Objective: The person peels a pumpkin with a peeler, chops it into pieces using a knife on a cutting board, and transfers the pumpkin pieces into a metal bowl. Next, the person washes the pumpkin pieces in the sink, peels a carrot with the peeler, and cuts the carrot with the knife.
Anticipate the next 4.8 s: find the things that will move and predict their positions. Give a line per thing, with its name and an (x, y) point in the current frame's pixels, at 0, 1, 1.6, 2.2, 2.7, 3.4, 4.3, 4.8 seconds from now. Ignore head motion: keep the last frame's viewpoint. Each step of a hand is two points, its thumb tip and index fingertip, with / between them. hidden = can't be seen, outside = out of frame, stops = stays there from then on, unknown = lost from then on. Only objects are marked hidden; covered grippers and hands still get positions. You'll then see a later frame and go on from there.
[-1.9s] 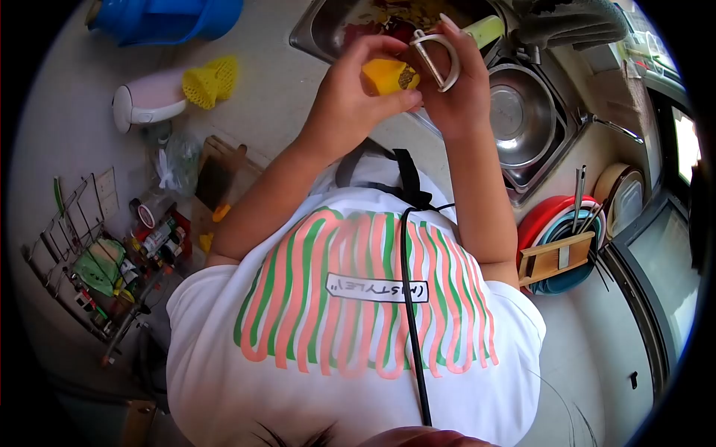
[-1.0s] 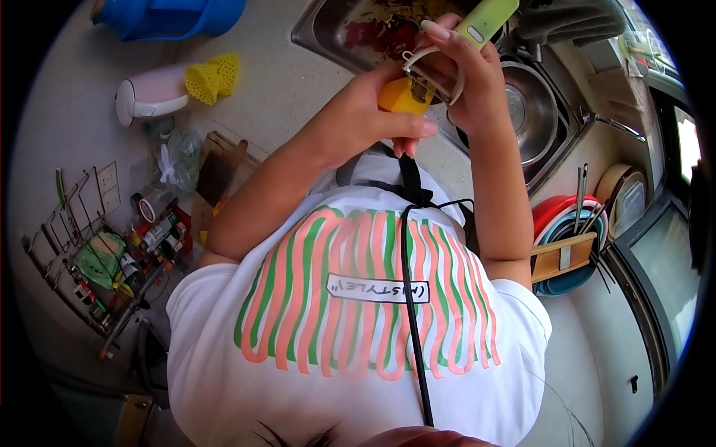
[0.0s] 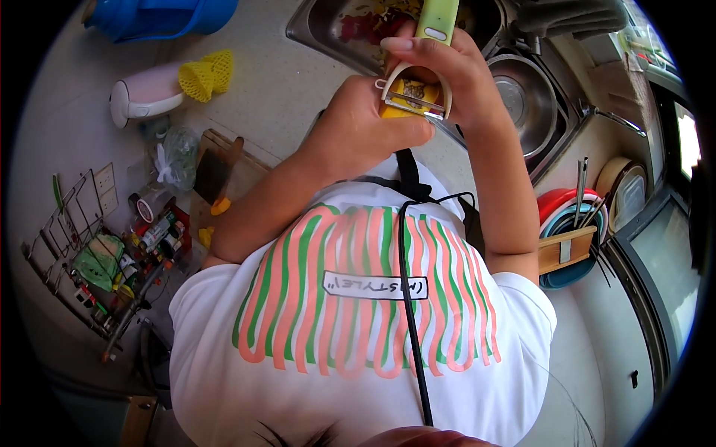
green-handled peeler: (428, 54) (396, 38) (402, 31) (471, 22) (426, 31) (423, 33) (520, 69) (382, 53)
small pumpkin wedge: (409, 98) (382, 86) (373, 69) (346, 91) (388, 73) (396, 83) (322, 92) (260, 148)
left hand: (433, 128)/(422, 121) (395, 113)/(395, 102) (394, 97)/(391, 87) (376, 112)/(371, 97) (417, 101)/(405, 74) (415, 108)/(408, 105) (301, 84)/(330, 70) (274, 151)/(266, 145)
right hand: (407, 50)/(398, 49) (372, 34)/(365, 40) (377, 24)/(373, 28) (451, 18)/(449, 25) (399, 23)/(394, 29) (405, 27)/(396, 33) (506, 58)/(502, 47) (379, 64)/(383, 56)

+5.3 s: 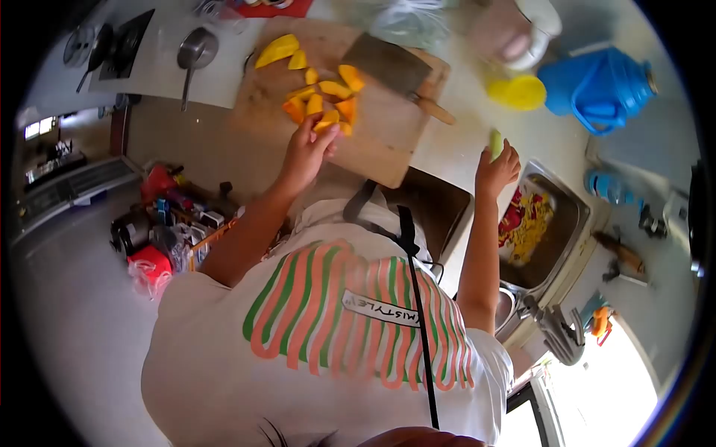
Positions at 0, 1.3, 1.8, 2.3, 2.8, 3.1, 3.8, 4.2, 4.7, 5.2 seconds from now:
cleaver with wooden handle: (388, 65) (408, 88) (406, 91) (397, 104) (277, 126) (312, 96) (285, 94) (289, 101) (291, 103) (331, 100)
small pumpkin wedge: (327, 121) (280, 86) (278, 83) (278, 83) (278, 83) hidden hidden hidden hidden hidden
thick pumpkin chunk: (335, 89) (335, 89) (340, 89) (346, 75) (239, 74) (253, 110) (291, 104) (293, 105) (277, 93) (246, 79)
bunch of cut pumpkin pieces: (324, 98) (324, 98) (324, 98) (324, 98) (324, 98) (320, 82) (348, 75) stops
left hand: (335, 128)/(334, 123) (286, 95)/(284, 79) (330, 77)/(332, 59) (325, 67)/(329, 58) (219, 67)/(230, 73) (239, 100)/(243, 107) (276, 109)/(271, 96) (277, 111)/(272, 99) (247, 95)/(256, 89) (224, 91)/(211, 68)
right hand: (487, 150)/(507, 140) (408, 130)/(415, 133) (406, 136)/(415, 137) (384, 138)/(385, 157) (299, 146)/(305, 141) (327, 124)/(333, 123) (293, 128)/(301, 127) (300, 135)/(308, 135) (316, 145)/(315, 126) (334, 153)/(340, 149)

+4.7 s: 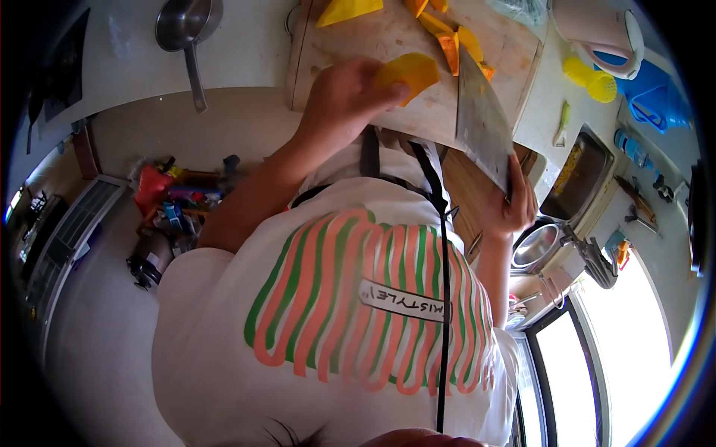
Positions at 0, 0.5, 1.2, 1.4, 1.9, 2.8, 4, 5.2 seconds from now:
cleaver with wooden handle: (483, 121) (489, 100) (513, 224) (547, 234) (599, 264) (583, 274) (577, 262) (513, 58)
thick pumpkin chunk: (407, 77) (397, 68) (563, 146) (595, 190) (617, 250) (613, 264) (624, 228) (404, 70)
left hand: (404, 95)/(392, 77) (393, 100)/(368, 56) (559, 191)/(569, 150) (584, 232)/(603, 208) (613, 275)/(622, 264) (606, 283)/(616, 275) (628, 242)/(627, 226) outside
right hand: (509, 172)/(516, 156) (492, 161)/(498, 156) (539, 236)/(562, 237) (556, 252)/(574, 255) (573, 272)/(575, 272) (573, 289)/(580, 294) (559, 276)/(561, 278) (525, 92)/(535, 101)

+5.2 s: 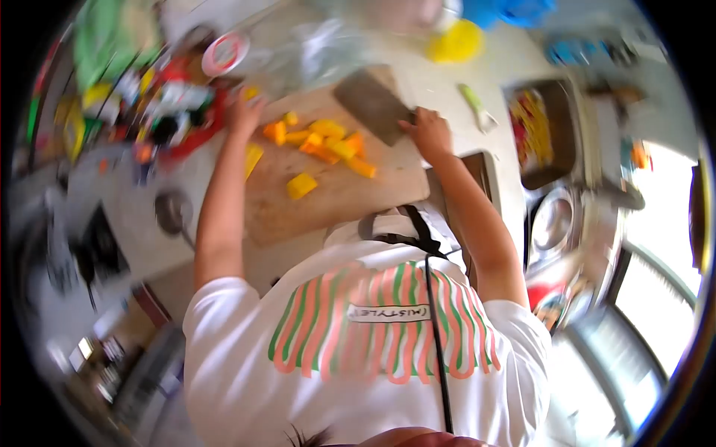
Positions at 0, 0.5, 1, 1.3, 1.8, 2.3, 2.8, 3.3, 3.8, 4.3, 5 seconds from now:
metal bowl: (553, 220) (553, 220) (555, 223) (521, 194) (412, 158) (432, 173) (433, 180) (431, 186) (432, 187) (432, 183) (420, 183)
thick pumpkin chunk: (301, 186) (301, 186) (301, 186) (301, 186) (301, 186) (302, 167) (451, 172) (424, 166) (426, 167) (419, 166) (409, 164)
large pumpkin wedge: (253, 159) (255, 166) (258, 173) (260, 177) (386, 209) (404, 192) (399, 179) (397, 186) (398, 186) (392, 188) (384, 191)
small pumpkin piece: (251, 94) (257, 130) (265, 168) (281, 168) (278, 193) hidden hidden hidden hidden hidden hidden
bunch of cut pumpkin pieces: (322, 142) (322, 142) (322, 142) (322, 142) (322, 142) (322, 142) (322, 142) (325, 144) (322, 146) (287, 161) (287, 161)
left hand: (260, 101)/(247, 89) (251, 113)/(248, 111) (268, 172)/(254, 161) (277, 176)/(266, 166) (386, 207)/(384, 179) (315, 170)/(303, 160) (352, 159)/(350, 135) (368, 158)/(369, 136) (374, 150)/(368, 136) (392, 212)/(401, 200) (368, 198)/(368, 169)
right hand: (401, 123)/(419, 119) (528, 252)/(523, 251) (542, 241)/(540, 243) (517, 235)/(517, 235) (447, 205)/(457, 181) (456, 219)/(469, 199) (453, 227)/(465, 214) (461, 229)/(472, 208) (461, 229)/(472, 209) (458, 229)/(469, 208) (449, 223)/(459, 202)

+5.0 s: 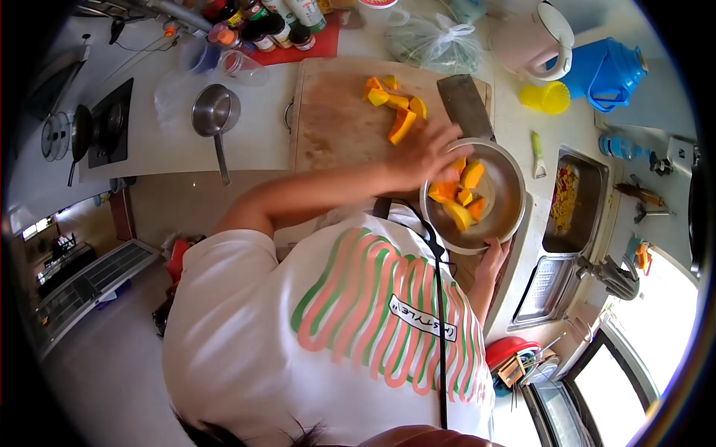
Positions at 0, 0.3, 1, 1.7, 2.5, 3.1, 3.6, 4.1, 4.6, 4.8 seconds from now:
metal bowl: (472, 196) (468, 192) (465, 190) (463, 188) (456, 179) (574, 218) (599, 226) (596, 231) (597, 238) (599, 230)
large pumpkin wedge: (444, 187) (443, 177) (437, 180) (439, 173) (429, 165) (563, 194) (593, 210) (594, 221) (608, 219) (610, 212)
bunch of cut pumpkin pieces: (398, 106) (405, 111) (459, 183) (467, 188) (464, 178) (585, 228) (606, 239) (605, 245) (605, 247) (608, 238)
left hand: (454, 177)/(468, 150) (395, 129)/(400, 101) (437, 163)/(456, 137) (425, 106)/(420, 90) (430, 164)/(436, 135) (551, 218)/(548, 213) (582, 222)/(581, 220) stops
right hand: (489, 239)/(501, 225) (486, 234)/(497, 221) (480, 232)/(491, 218) (481, 230)/(491, 219) (477, 220)/(476, 215) (571, 285)/(566, 274) (581, 272)/(584, 271) stops

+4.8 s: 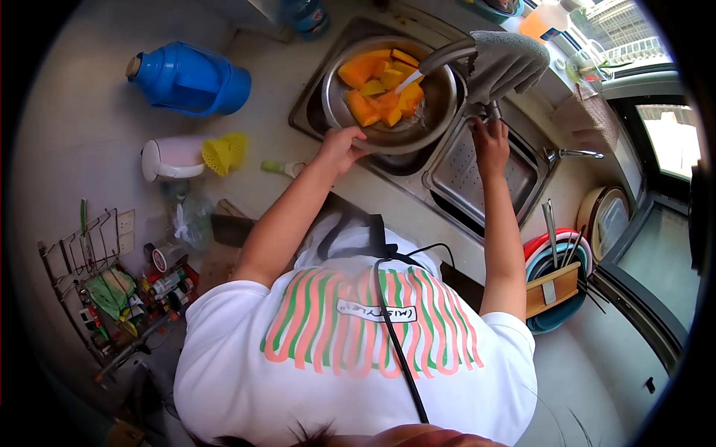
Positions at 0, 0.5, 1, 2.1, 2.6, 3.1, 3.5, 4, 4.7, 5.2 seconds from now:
metal bowl: (389, 95) (364, 89) (380, 103) (387, 104) (402, 108) (383, 103) (382, 98) (368, 100) (385, 87) (380, 84)
large pumpkin wedge: (361, 69) (373, 72) (385, 74) (413, 94) (429, 99) (386, 81) (387, 76) (374, 84) (398, 98) (386, 106)
bunch of cut pumpkin pieces: (388, 93) (366, 92) (375, 108) (382, 110) (391, 107) (367, 106) (362, 91) (350, 84) (359, 71) (336, 75)
left hand: (362, 131)/(362, 131) (343, 126)/(343, 125) (332, 99)/(306, 83) (401, 113)/(403, 84) (357, 93)/(347, 76) (364, 97)/(340, 79) (376, 103)/(342, 74) (386, 101)/(350, 70) (404, 112)/(376, 72) (329, 89)/(306, 68)
right hand: (477, 129)/(479, 118) (455, 126)/(456, 117) (408, 135)/(408, 125) (416, 139)/(415, 133) (420, 148)/(421, 138) (396, 149)/(414, 121) (395, 150)/(408, 125) (383, 158)/(412, 121) (392, 156)/(417, 122) (387, 155)/(388, 136)

